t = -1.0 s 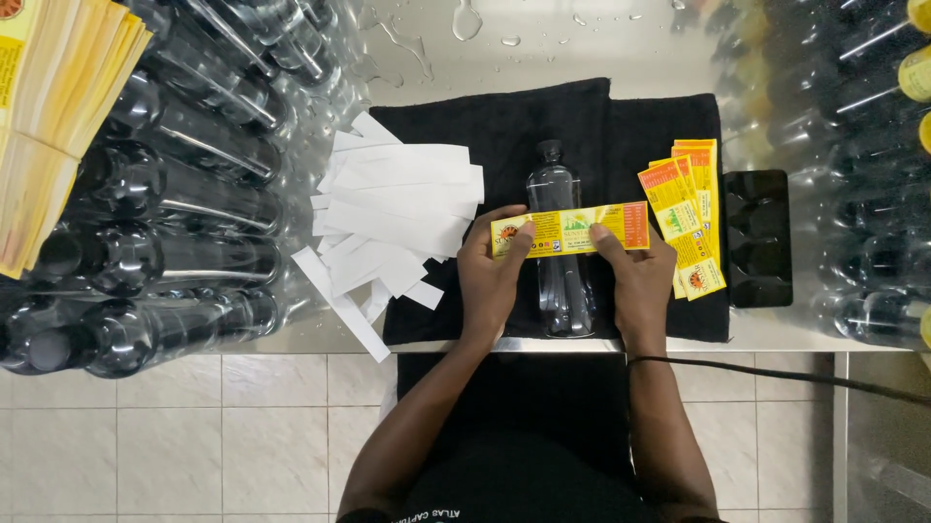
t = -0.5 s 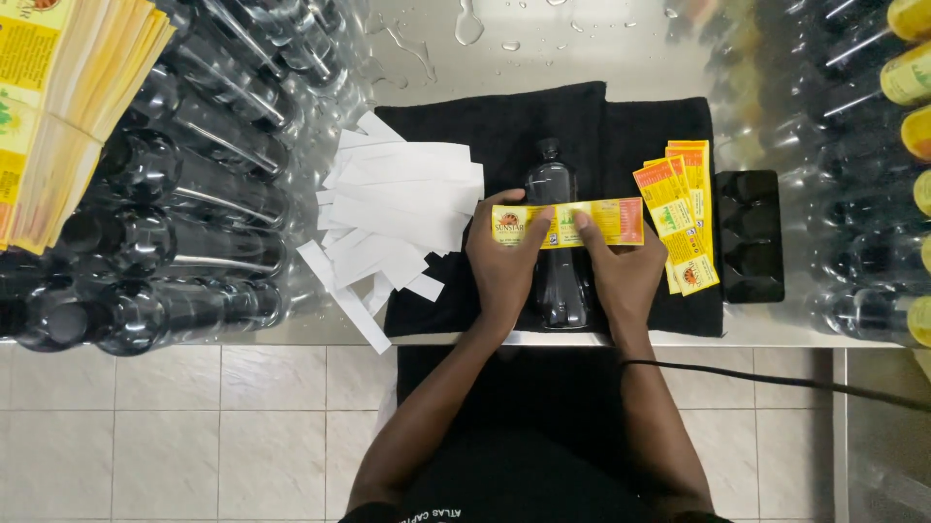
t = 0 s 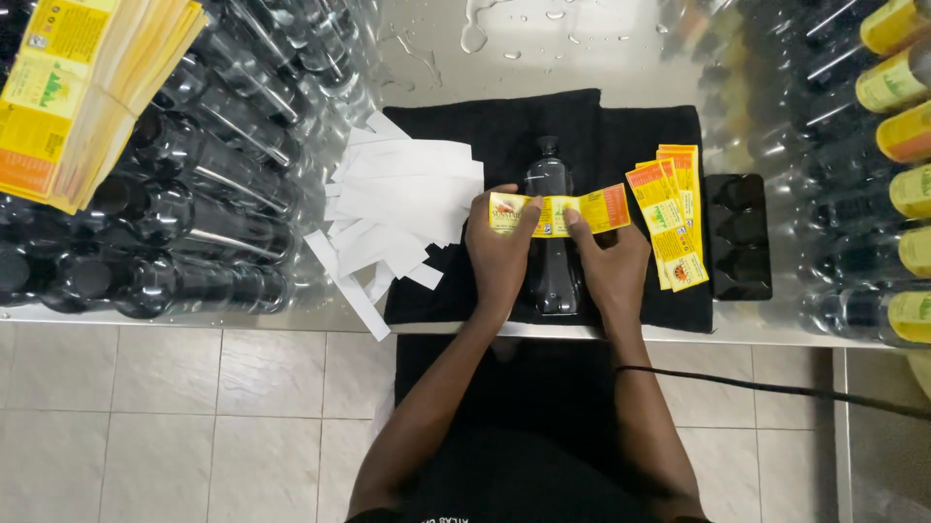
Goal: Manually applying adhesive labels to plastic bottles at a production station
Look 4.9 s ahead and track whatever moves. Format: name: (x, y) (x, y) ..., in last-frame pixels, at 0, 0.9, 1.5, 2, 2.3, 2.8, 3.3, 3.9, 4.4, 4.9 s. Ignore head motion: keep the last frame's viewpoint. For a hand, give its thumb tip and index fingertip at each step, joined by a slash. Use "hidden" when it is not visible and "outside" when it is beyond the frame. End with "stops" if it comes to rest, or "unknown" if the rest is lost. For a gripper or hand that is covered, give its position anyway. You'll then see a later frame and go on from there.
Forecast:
clear plastic bottle with black cap: (553, 232) (636, 223) (550, 295) (533, 301) (537, 326) (542, 334) (555, 261) (536, 272) (532, 278) (541, 275)
yellow and orange adhesive label: (559, 216) (629, 259) (568, 305) (550, 309) (558, 334) (563, 346) (568, 284) (548, 286) (542, 290) (548, 281)
left hand: (548, 203)/(520, 189) (551, 339)/(552, 297) (455, 317)/(524, 260) (468, 323)/(508, 256) (472, 366)/(538, 289) (494, 391)/(561, 303) (562, 300)/(550, 218) (563, 282)/(555, 237) (546, 301)/(542, 221) (593, 308)/(545, 212)
right hand: (565, 214)/(582, 223) (576, 285)/(635, 253) (552, 311)/(613, 321) (542, 320)/(601, 321) (538, 349)/(607, 339) (544, 356)/(604, 324) (544, 342)/(588, 288) (535, 330)/(585, 300) (545, 318)/(590, 311) (550, 313)/(594, 312)

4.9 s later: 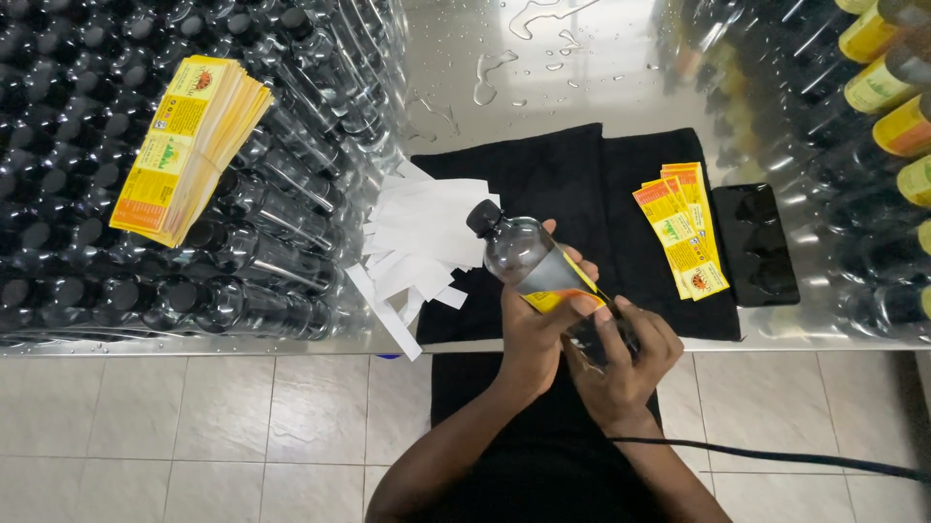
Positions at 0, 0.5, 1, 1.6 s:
left hand: (590, 299)/(547, 224) (553, 294)/(565, 236) (547, 297)/(573, 240) (558, 283)/(574, 242)
right hand: (565, 323)/(602, 313) (559, 368)/(587, 297) (557, 366)/(599, 301) (555, 358)/(600, 299)

